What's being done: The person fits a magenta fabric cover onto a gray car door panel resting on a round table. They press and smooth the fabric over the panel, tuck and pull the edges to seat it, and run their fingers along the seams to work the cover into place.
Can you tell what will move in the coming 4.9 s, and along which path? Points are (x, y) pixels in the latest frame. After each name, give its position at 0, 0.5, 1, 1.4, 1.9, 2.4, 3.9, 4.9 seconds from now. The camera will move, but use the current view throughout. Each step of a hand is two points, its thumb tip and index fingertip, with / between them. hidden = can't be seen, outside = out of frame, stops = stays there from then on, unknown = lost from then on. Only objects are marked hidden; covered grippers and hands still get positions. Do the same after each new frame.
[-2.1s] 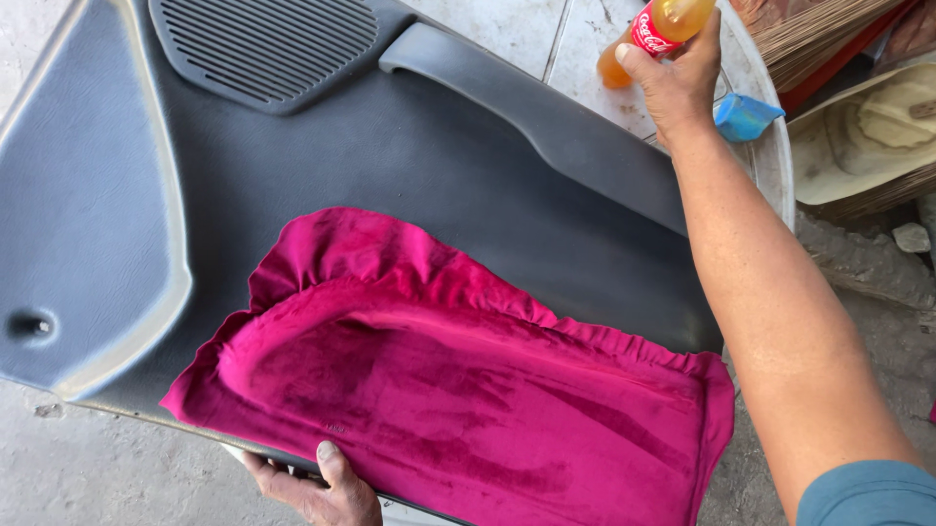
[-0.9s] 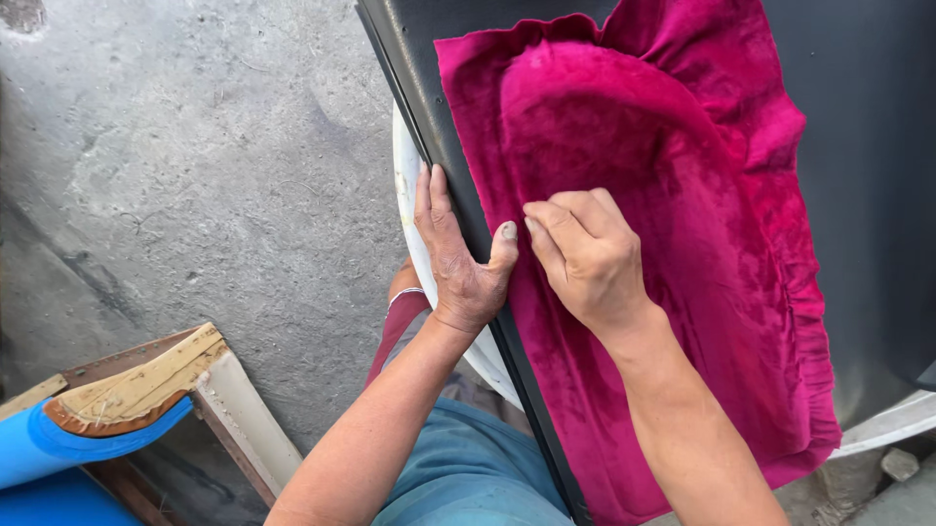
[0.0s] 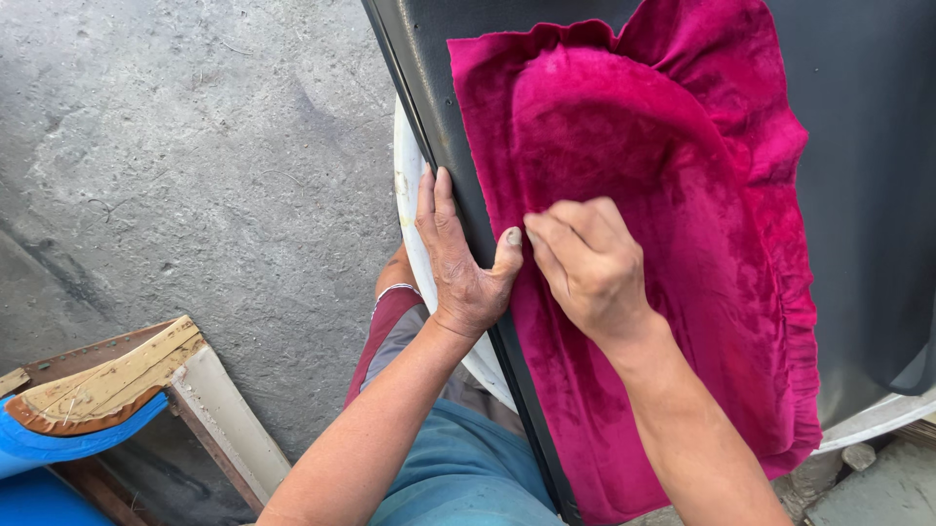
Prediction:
magenta velvet fabric cover: (658, 256) (662, 248) (665, 246) (664, 246) (665, 248) (665, 244) (676, 245) (692, 252)
left hand: (515, 234)/(438, 173) (520, 233)/(440, 171) (523, 234)/(442, 174) (524, 236)/(444, 174) (525, 235)/(446, 175) (526, 235)/(447, 174) (529, 237)/(455, 176) (556, 238)/(482, 177)
right hand: (540, 234)/(535, 223) (544, 243)/(538, 231) (542, 237)/(539, 223) (544, 237)/(541, 223) (545, 244)/(540, 229) (546, 241)/(542, 227) (559, 237)/(566, 241) (588, 222)/(599, 214)

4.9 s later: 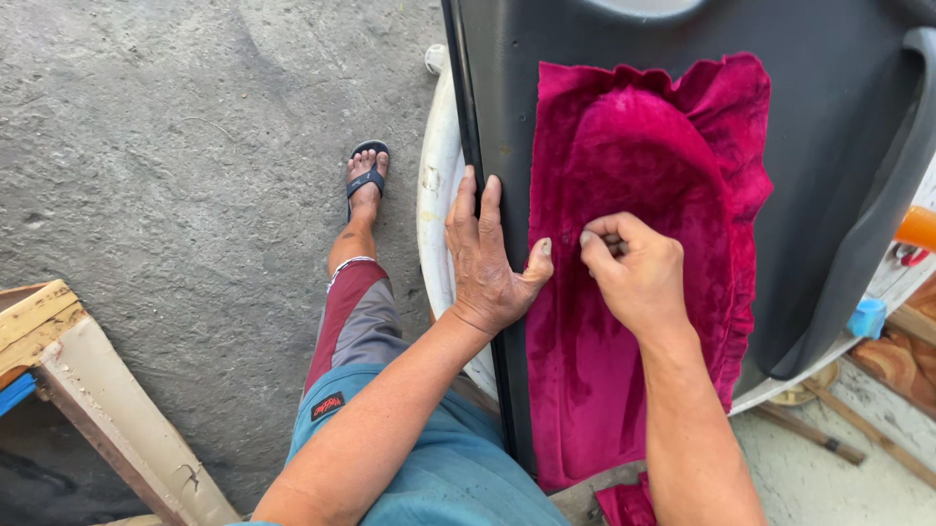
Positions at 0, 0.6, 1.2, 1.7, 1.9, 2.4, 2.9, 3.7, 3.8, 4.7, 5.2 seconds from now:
magenta velvet fabric cover: (643, 263) (642, 266) (641, 265) (641, 264) (640, 267) (639, 266) (582, 266) (569, 257) (569, 260) (567, 256) (561, 249)
left hand: (544, 244)/(489, 180) (544, 242)/(488, 178) (541, 241)/(486, 179) (540, 239)/(486, 177) (540, 237)/(485, 176) (540, 231)/(485, 167) (531, 304)/(544, 246) (535, 152)/(453, 82) (526, 142)/(458, 73) (517, 144)/(468, 54) (498, 154)/(451, 63)
right hand: (579, 234)/(587, 227) (576, 227)/(581, 228) (573, 230)/(579, 226) (570, 232)/(579, 226) (572, 230)/(579, 224) (577, 223)/(582, 217) (477, 363)/(533, 325) (454, 350)/(518, 310) (455, 351)/(519, 310) (451, 350)/(518, 309) (444, 347)/(509, 306)

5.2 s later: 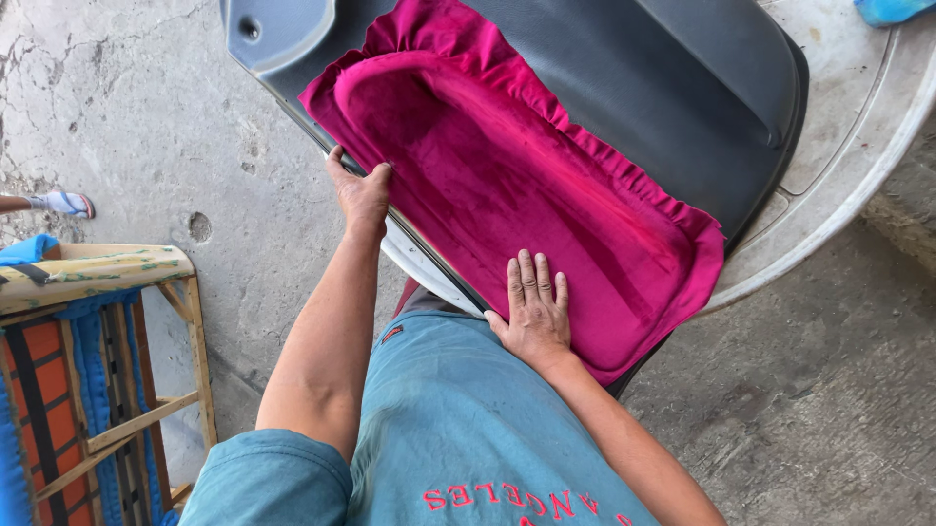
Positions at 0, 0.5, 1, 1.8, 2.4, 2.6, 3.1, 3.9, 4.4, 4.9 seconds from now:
left hand: (388, 156)/(338, 134) (391, 161)/(338, 137) (392, 160)/(337, 138) (398, 156)/(341, 142) (406, 163)/(343, 137) (404, 159)/(345, 139) (390, 147)/(338, 135) (391, 148)/(384, 141) (499, 149)/(453, 115) (556, 201)/(525, 160)
right hand: (486, 316)/(514, 256) (486, 316)/(514, 257) (488, 315)/(515, 257) (490, 315)/(518, 256) (490, 314)/(517, 255) (490, 315)/(517, 255) (488, 314)/(517, 254) (490, 316)/(520, 256) (489, 315)/(519, 256) (471, 322)/(497, 268)

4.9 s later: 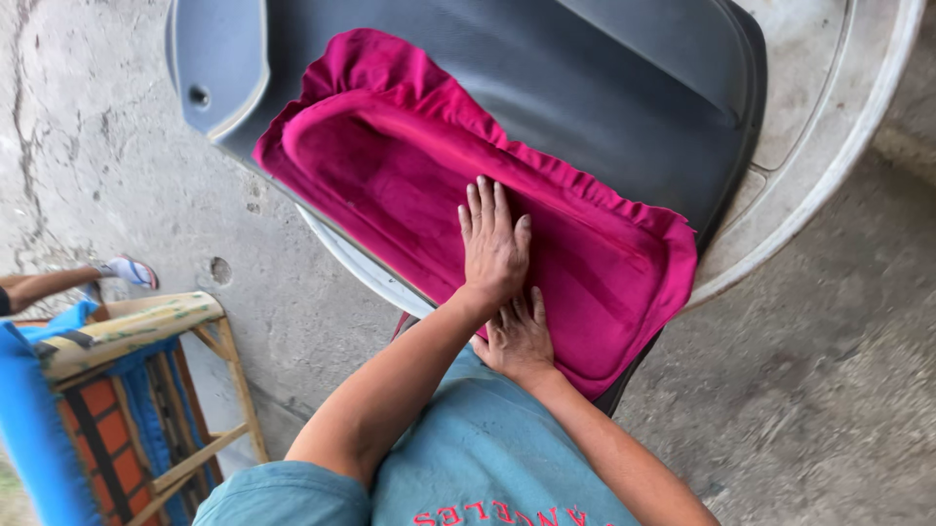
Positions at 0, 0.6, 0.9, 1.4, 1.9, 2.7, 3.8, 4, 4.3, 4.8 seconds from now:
magenta velvet fabric cover: (477, 212) (464, 228) (461, 229) (455, 237) (452, 241) (458, 234) (475, 222) (476, 219) (478, 215) (475, 210)
left hand: (527, 207)/(490, 169) (451, 180)/(413, 142) (417, 169)/(380, 132) (463, 238)/(437, 201) (435, 200)/(409, 153) (403, 157)/(363, 110) (407, 163)/(371, 124) (455, 192)/(425, 153) (418, 160)/(383, 120) (395, 174)/(383, 127)
right hand: (467, 336)/(484, 280) (447, 344)/(462, 284) (445, 344)/(460, 283) (439, 342)/(450, 295) (434, 333)/(443, 289) (436, 337)/(448, 284) (460, 342)/(474, 283) (465, 338)/(479, 281) (471, 338)/(485, 279) (477, 334)/(493, 277)

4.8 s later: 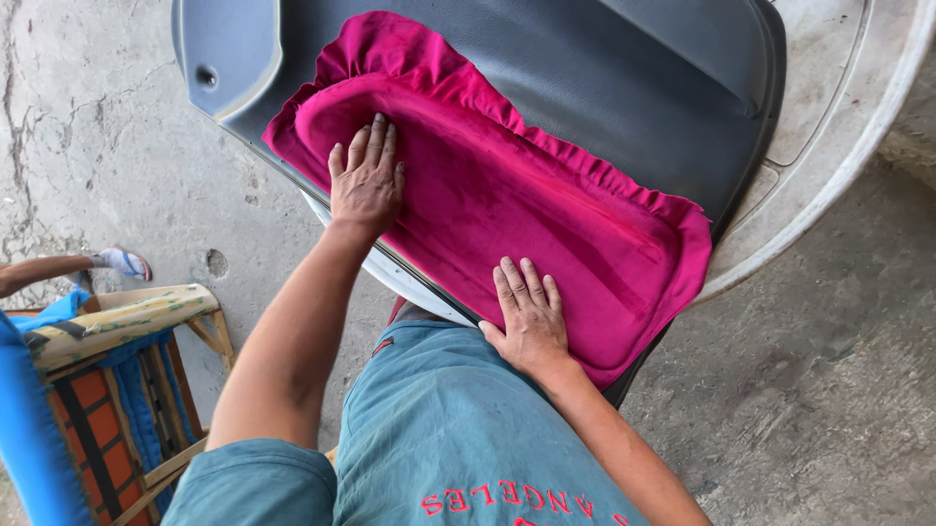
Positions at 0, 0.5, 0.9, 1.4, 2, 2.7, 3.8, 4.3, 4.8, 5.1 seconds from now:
magenta velvet fabric cover: (484, 200) (499, 191) stops
left hand: (405, 161)/(393, 114) (418, 186)/(416, 136) (430, 193)/(430, 146) (425, 190)/(428, 145) (433, 188)/(437, 143) (443, 196)/(449, 146) (450, 195)/(457, 143) stops
right hand: (482, 325)/(499, 268) (495, 263)/(528, 213) (491, 221)/(530, 170) (531, 239)/(564, 191) (484, 215)/(496, 160) (536, 154)/(539, 73) (531, 141)/(534, 89) (505, 131)/(534, 90) (527, 140)/(534, 90) (514, 136)/(532, 93)

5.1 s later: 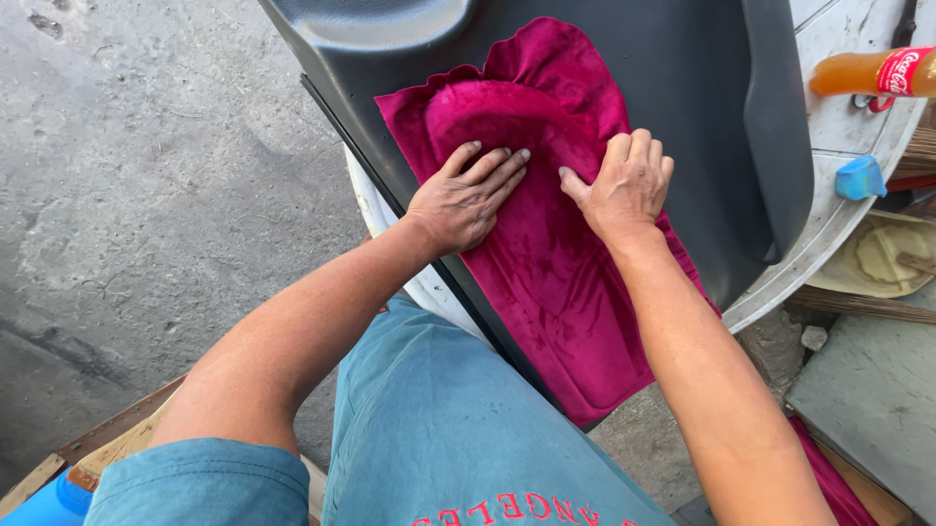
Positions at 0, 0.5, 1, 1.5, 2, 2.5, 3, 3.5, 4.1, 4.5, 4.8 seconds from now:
magenta velvet fabric cover: (544, 224) (549, 231) (545, 231) (545, 232) (551, 249) (551, 255) (545, 255) stops
left hand: (493, 213)/(522, 166) (487, 208)/(518, 161) (473, 213)/(506, 166) (460, 217)/(495, 169) (569, 91)/(606, 67) (559, 149)/(570, 111) (553, 150)/(559, 119) (542, 153)/(554, 125) (550, 142)/(551, 117) (533, 134)/(548, 111) (542, 130)/(547, 108)
right hand: (564, 176)/(609, 155) (544, 155)/(607, 139) (590, 222)/(655, 185) (546, 191)/(574, 155) (581, 145)/(603, 125) (572, 138)/(583, 125) (561, 150)/(576, 146) (561, 162)/(584, 147) (521, 171)/(539, 144) stops

